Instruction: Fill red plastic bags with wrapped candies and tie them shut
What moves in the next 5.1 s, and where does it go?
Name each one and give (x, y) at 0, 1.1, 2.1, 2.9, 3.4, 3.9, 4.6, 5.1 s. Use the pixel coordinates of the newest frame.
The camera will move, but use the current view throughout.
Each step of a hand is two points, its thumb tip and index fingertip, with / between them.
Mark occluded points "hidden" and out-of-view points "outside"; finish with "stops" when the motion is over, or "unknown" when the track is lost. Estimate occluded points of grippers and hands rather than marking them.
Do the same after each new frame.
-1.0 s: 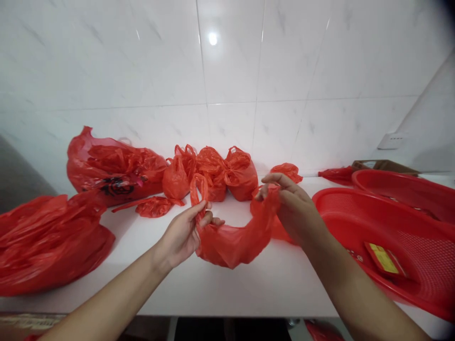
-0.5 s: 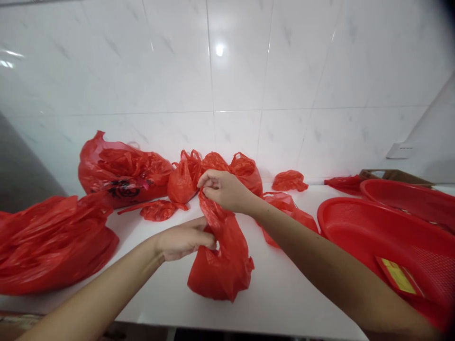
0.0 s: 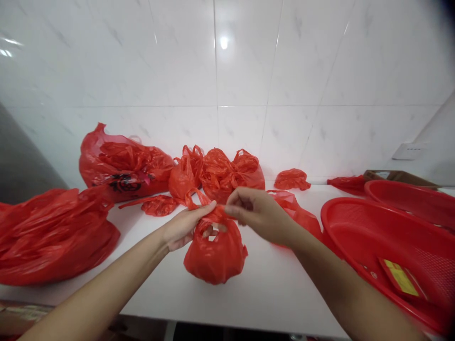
red plastic bag: (215, 252) (221, 248) (229, 250) (231, 250) (230, 249) (223, 256) (156, 228) (169, 224)
left hand: (218, 205)/(220, 224) (190, 236)/(189, 253) (218, 246)/(211, 250) (218, 241)/(222, 231) (207, 238)/(202, 253) (202, 241)/(203, 222) (154, 219)/(159, 217) unknown
right hand: (228, 208)/(230, 212) (252, 212)/(251, 210) (249, 237)/(243, 240) (236, 232)/(239, 222) (254, 208)/(253, 210) (256, 223)/(257, 224) (256, 242)/(256, 242) (254, 243)/(255, 242)

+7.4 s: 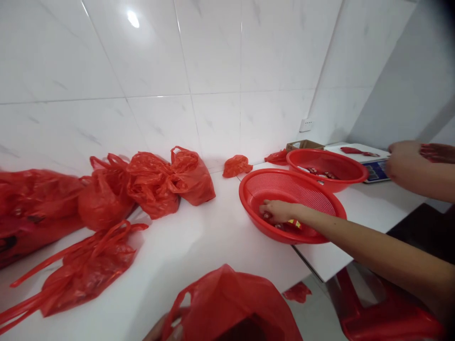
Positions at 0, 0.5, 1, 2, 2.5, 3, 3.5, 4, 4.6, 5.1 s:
red plastic bag: hidden hidden (208, 273) hidden hidden (213, 279) (181, 304) (185, 333) (188, 321) (160, 316)
red plastic colander basket: (291, 205) (291, 205) (291, 205) (289, 220) (284, 208) stops
handful of red and yellow wrapped candies: (286, 222) (282, 219) (269, 179) hidden hidden (221, 263) (212, 289) (193, 335) hidden hidden
small wrapped candy: hidden hidden (268, 197) (268, 197) (248, 204) (221, 213) hidden hidden hidden hidden
right hand: (273, 219)/(266, 217) (279, 228)/(274, 217) (265, 190)/(262, 186) (273, 274)/(260, 256) unknown

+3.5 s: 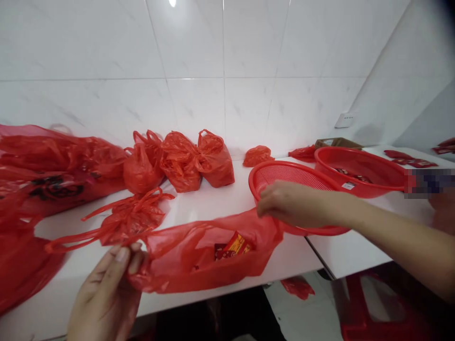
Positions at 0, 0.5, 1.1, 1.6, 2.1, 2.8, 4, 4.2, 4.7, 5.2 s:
red plastic bag: (206, 254) (209, 273) (221, 253) (201, 246) (204, 234) (219, 246) (210, 229) (216, 224) (218, 226) (210, 227)
handful of red and yellow wrapped candies: (233, 248) (216, 276) hidden hidden hidden hidden hidden hidden hidden hidden
left hand: (137, 249)/(132, 250) (132, 242)/(136, 229) (110, 217)/(127, 214) (222, 196)/(217, 203) (199, 178)/(204, 199) (210, 222)/(218, 223) (195, 209)/(199, 214) (195, 215)/(199, 216) (193, 222)/(198, 220) (180, 221)/(182, 219)
right hand: (269, 210)/(263, 220) (247, 252)/(231, 255) (255, 182)/(247, 182) (183, 162)/(180, 161) (222, 180)/(224, 173) (218, 191)/(204, 190) (219, 201)/(219, 204) (227, 197)/(227, 199) (233, 201)/(234, 203) (238, 201)/(238, 205)

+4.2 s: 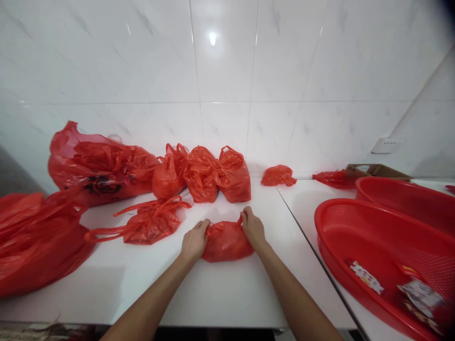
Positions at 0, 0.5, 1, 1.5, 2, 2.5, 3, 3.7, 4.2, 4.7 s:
red plastic bag: (227, 241) (228, 243) (221, 243) (222, 250) (138, 262) (133, 247) stops
red plastic bag: hidden hidden hidden hidden hidden hidden (228, 160) (223, 222) (239, 254) (242, 251)
left hand: (208, 228)/(212, 230) (205, 235)/(210, 234) (193, 232)/(195, 230) (223, 242)/(220, 244) (147, 250)/(150, 244) (149, 282)/(150, 270) (194, 260)/(196, 248) (194, 203)/(189, 195) (223, 279)/(220, 256) (212, 269)/(217, 269)
right hand: (242, 214)/(241, 216) (247, 219)/(248, 221) (253, 220)/(252, 225) (256, 217)/(256, 218) (248, 222)/(249, 223) (245, 218)/(244, 219) (229, 162)/(230, 155) (247, 218)/(236, 214) (256, 277)/(249, 234) (268, 242)/(253, 236)

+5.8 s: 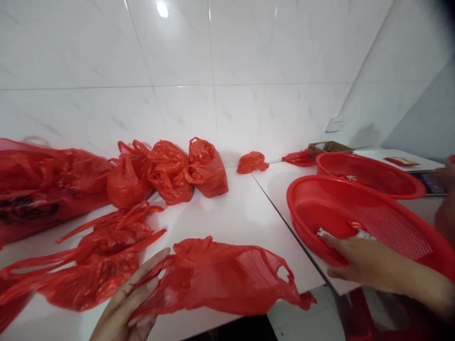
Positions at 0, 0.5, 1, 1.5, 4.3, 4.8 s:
red plastic bag: hidden hidden (228, 269) (231, 294) (210, 292) (210, 299)
red plastic colander basket: (366, 232) (309, 217) stops
handful of red and white wrapped candies: (327, 235) (327, 235) (274, 223) (257, 263) (213, 266) (213, 269)
silver and dark red candy packets: (364, 235) (364, 235) (364, 235) (364, 235) (205, 275) (207, 274)
small orange-red wrapped candy: (355, 225) (355, 225) (355, 225) (355, 225) hidden (298, 215)
right hand: (327, 255)/(316, 234) (266, 208)/(264, 191) (274, 224)/(263, 219) (257, 263)/(245, 234) unknown

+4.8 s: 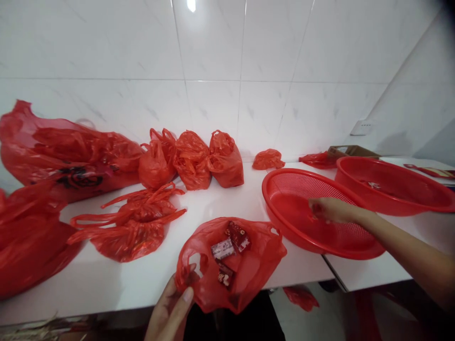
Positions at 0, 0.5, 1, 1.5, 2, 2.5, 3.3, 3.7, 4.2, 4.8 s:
red plastic bag: (231, 262) (216, 254) (220, 241) (211, 219) (198, 265) (191, 235) (211, 247) (219, 235) (220, 229) (221, 216)
small orange-red wrapped candy: (313, 210) (220, 241) hidden hidden hidden hidden hidden hidden hidden hidden
left hand: (190, 281)/(190, 263) (179, 258)/(179, 239) (158, 194)/(158, 192) (154, 167)/(165, 170) (208, 185)/(212, 195) (202, 199)/(205, 207) (187, 226)/(212, 206) (180, 229)/(193, 229) (203, 216)/(206, 220) (209, 210)/(205, 211)
right hand: (312, 204)/(315, 208) (239, 242)/(236, 241) (283, 183)/(277, 185) (273, 153)/(267, 153) (199, 181)/(179, 167) (202, 197)/(190, 190) (211, 213)/(210, 215) (245, 195)/(242, 197) (235, 200)/(232, 200) (239, 198)/(234, 195)

